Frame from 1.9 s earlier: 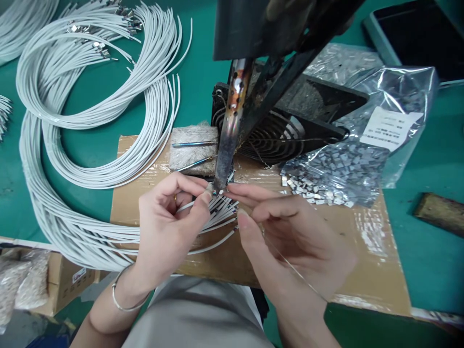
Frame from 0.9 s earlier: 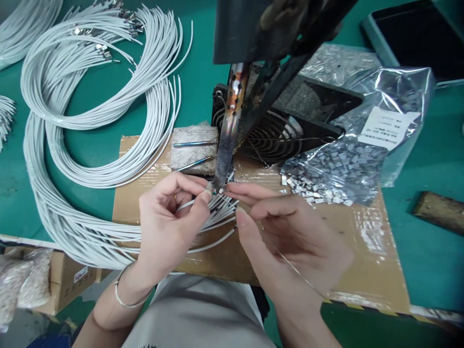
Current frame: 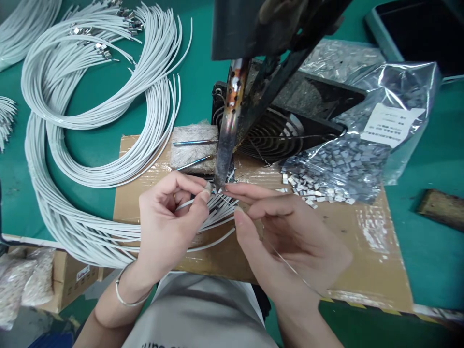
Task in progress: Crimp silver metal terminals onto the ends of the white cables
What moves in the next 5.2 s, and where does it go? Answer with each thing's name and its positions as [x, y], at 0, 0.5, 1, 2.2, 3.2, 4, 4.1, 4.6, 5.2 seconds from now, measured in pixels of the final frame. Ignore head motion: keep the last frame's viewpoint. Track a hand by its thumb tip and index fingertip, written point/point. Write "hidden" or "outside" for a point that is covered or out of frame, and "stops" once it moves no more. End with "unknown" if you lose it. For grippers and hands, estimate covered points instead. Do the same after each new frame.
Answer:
thin solder wire: [285, 260] [286, 260] [284, 260] [284, 259] [280, 262] [346, 275] [354, 276] [392, 283] [354, 259]
white cable: [185, 204] [186, 205] [185, 205] [187, 207] [185, 208] [207, 286] [211, 292] hidden hidden
silver metal terminal: [220, 191] [221, 191] [220, 191] [222, 192] [220, 194] [249, 294] [252, 303] hidden hidden
left hand: [211, 194]/[208, 199] [212, 196]/[209, 201] [212, 195]/[209, 201] [212, 196]/[211, 202] [210, 196]/[209, 204] [224, 288]/[240, 302] [203, 268]/[218, 274] [175, 242]/[182, 245] [224, 233]/[217, 241]
right hand: [234, 214]/[245, 222] [233, 214]/[242, 220] [232, 212]/[241, 220] [233, 211]/[240, 217] [228, 214]/[235, 219] outside/[343, 212] [442, 236]/[324, 213] [344, 212]/[314, 210] [293, 205]/[294, 199]

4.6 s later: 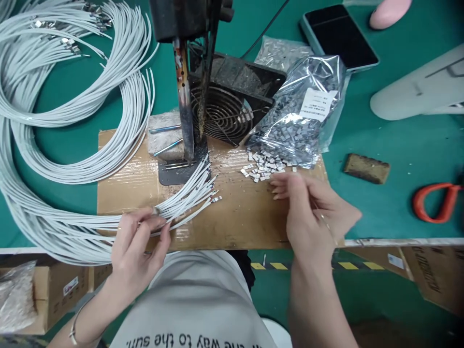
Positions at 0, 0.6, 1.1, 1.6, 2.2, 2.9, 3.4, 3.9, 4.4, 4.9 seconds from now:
thin solder wire: [323, 220] [302, 212] [308, 217] [274, 217] [243, 230] [246, 227] [247, 228] [260, 235] [240, 244] [251, 215]
white cable: hidden [178, 214] [174, 212] [174, 215] [173, 219] [173, 220] [174, 221] [178, 221] [175, 223] [174, 208]
silver metal terminal: hidden hidden [255, 176] [227, 203] [200, 207] [201, 206] [202, 210] [204, 213] [201, 210] [200, 200]
left hand: [161, 225]/[166, 224] [200, 204]/[196, 214] [193, 199]/[194, 216] [200, 204]/[190, 216] [198, 207]/[189, 217] [195, 207]/[192, 218] [200, 207]/[188, 219] [200, 211]/[193, 224] [197, 204]/[196, 217] [195, 199]/[194, 205]
right hand: [290, 174]/[273, 178] [258, 178]/[259, 173] [259, 178]/[259, 176] [225, 199]/[233, 201] [204, 211]/[192, 204] [205, 208]/[197, 201] [201, 208]/[196, 208] [206, 214]/[200, 220] [203, 211]/[197, 214] [216, 199]/[211, 198]

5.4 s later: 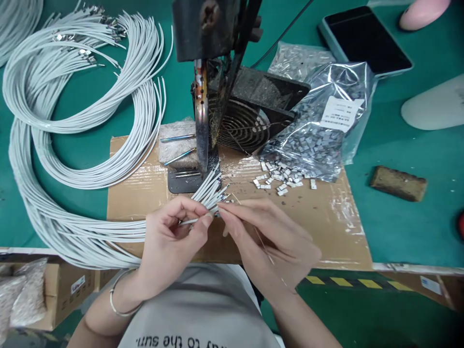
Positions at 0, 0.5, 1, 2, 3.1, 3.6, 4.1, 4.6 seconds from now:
thin solder wire: [265, 248] [273, 240] [276, 242] [276, 244] [266, 232] [264, 225] stops
white cable: [188, 221] [187, 222] [189, 221] [188, 221] [176, 194] [175, 188] stops
silver metal terminal: [217, 212] [219, 216] [219, 216] [219, 219] [206, 182] [207, 178] stops
left hand: [212, 218]/[208, 222] [209, 216]/[208, 220] [209, 217]/[209, 222] [210, 216]/[207, 224] [200, 187]/[196, 191] [198, 181]/[194, 186] stops
right hand: [223, 211]/[215, 202] [226, 206]/[221, 204] [224, 208]/[217, 208] [222, 209]/[214, 207] [221, 197]/[228, 207] [223, 188]/[230, 202] [220, 191]/[228, 201] [219, 191]/[225, 200]

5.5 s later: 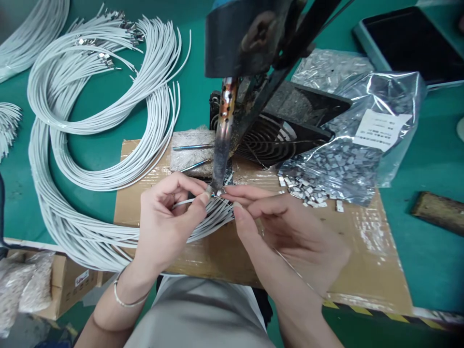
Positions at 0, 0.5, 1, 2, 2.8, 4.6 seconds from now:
white cable: [185, 201] [185, 201] [185, 202] [185, 203] [186, 204] [200, 243]
silver metal terminal: [219, 192] [219, 193] [219, 194] [219, 195] [220, 195] [235, 235]
left hand: [207, 194]/[205, 202] [208, 195]/[205, 203] [209, 195]/[206, 203] [210, 195]/[206, 204] [209, 197]/[209, 205] [175, 244]/[183, 254]
right hand: [234, 208]/[240, 221] [233, 207]/[239, 219] [233, 210]/[238, 219] [234, 204]/[239, 218] [232, 208]/[234, 214] unknown

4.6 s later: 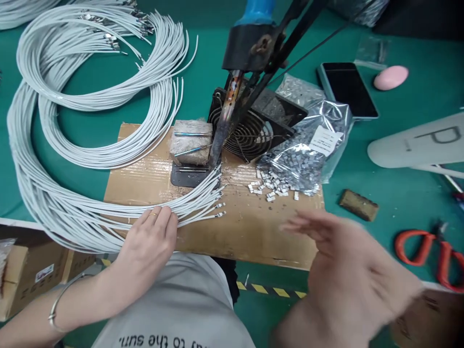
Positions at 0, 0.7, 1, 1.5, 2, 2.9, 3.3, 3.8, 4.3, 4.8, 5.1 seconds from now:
thin solder wire: hidden [307, 242] [281, 230] [260, 236] [264, 236] [259, 240] [251, 238] [264, 232] [269, 228] [270, 228] [282, 263]
white cable: hidden [187, 215] [186, 212] [188, 214] [189, 215] [191, 222] [190, 211] [191, 208] [191, 209] [192, 208] [190, 201]
silver metal terminal: hidden [263, 201] [236, 208] [216, 209] [219, 213] [219, 216] [216, 209] [220, 205] [220, 207] [219, 207] [217, 199]
left hand: [166, 220]/[173, 230] [217, 212]/[207, 217] [216, 205]/[206, 216] [217, 207]/[201, 218] [217, 210]/[202, 218] [211, 213]/[208, 226] [214, 204]/[210, 210] [212, 205]/[209, 211] [213, 206]/[209, 213] [214, 206]/[210, 213] [213, 200]/[209, 204]

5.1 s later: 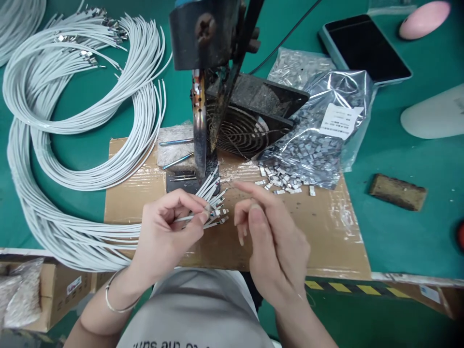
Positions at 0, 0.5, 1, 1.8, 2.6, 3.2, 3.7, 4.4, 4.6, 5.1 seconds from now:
thin solder wire: [296, 291] [272, 269] [268, 249] [264, 241] stops
white cable: [183, 218] [174, 206] [175, 202] [174, 198] stops
silver metal terminal: [212, 212] [205, 195] [206, 189] [205, 185] stops
left hand: [209, 213]/[204, 220] [199, 200]/[193, 205] [200, 195]/[196, 199] [200, 191]/[195, 194] [196, 186]/[191, 191] [196, 186]/[191, 192] stops
right hand: [249, 208]/[231, 184] [223, 223]/[230, 240] [220, 210]/[227, 218] [217, 205]/[220, 208] [215, 204]/[220, 207] [214, 202]/[218, 204] [214, 202]/[216, 204] stops

